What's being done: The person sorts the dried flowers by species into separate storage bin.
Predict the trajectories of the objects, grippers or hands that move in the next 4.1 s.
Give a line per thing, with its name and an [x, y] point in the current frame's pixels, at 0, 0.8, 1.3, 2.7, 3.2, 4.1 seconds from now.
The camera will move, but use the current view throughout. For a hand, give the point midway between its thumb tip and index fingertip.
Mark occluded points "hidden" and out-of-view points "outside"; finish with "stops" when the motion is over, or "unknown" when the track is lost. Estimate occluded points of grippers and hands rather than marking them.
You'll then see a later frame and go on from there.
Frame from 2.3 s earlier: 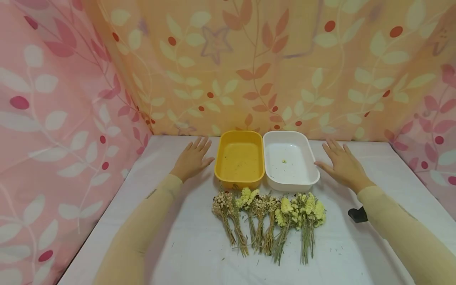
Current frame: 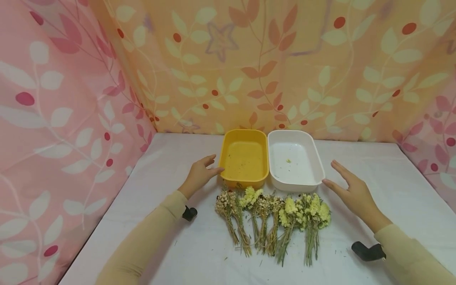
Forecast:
yellow dried flower bunch: [320, 218] [320, 218] [320, 218] [320, 218] [320, 219] [324, 210]
right hand: [329, 171] [331, 187] [329, 199] [318, 228] [314, 229] [320, 222]

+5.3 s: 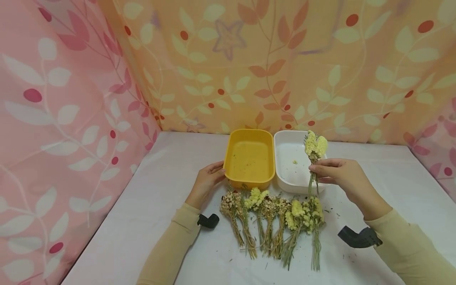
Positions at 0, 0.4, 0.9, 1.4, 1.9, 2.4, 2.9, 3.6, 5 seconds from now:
yellow dried flower bunch: [315, 156] [303, 150] [296, 151] [293, 156] [290, 160] stops
right hand: [310, 168] [300, 158] [293, 158] [290, 164] [288, 168] [288, 170] [291, 167] [300, 159] [319, 200]

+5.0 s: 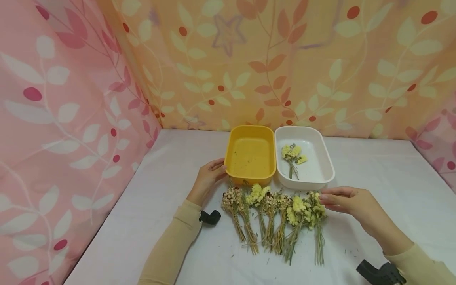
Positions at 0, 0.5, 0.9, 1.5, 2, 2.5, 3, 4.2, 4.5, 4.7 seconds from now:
slim yellow dried flower bunch: [318, 215] [318, 215] [318, 215] [318, 215] [319, 215] [318, 215] [318, 215] [327, 209] [328, 202] [326, 197]
right hand: [320, 196] [323, 208] [325, 219] [327, 231] [324, 233] [320, 234] [313, 232] [320, 226] [321, 222] [319, 218]

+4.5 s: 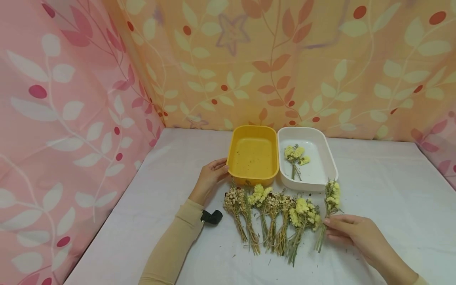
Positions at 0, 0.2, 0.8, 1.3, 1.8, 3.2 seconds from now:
slim yellow dried flower bunch: [331, 203] [329, 198] [324, 185] [323, 170] [324, 156] [307, 146]
right hand: [324, 223] [321, 220] [316, 206] [316, 189] [317, 172] [304, 155]

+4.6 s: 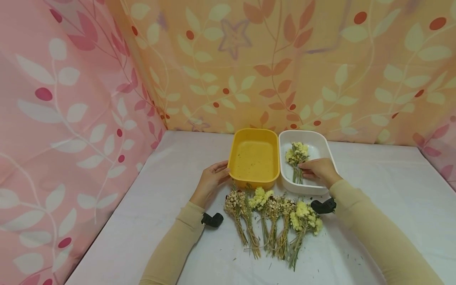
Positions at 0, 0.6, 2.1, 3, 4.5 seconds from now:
right hand: [299, 165] [301, 165] [317, 206] [309, 237] [296, 232]

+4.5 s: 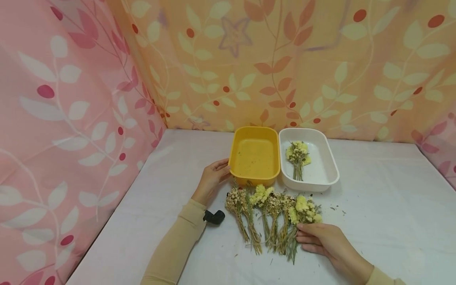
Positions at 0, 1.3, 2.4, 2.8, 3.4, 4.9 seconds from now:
full yellow dried flower bunch: [306, 215] [314, 207] [320, 174] [318, 153] [310, 144] [299, 154]
right hand: [296, 229] [304, 221] [312, 189] [310, 165] [304, 153] [298, 160]

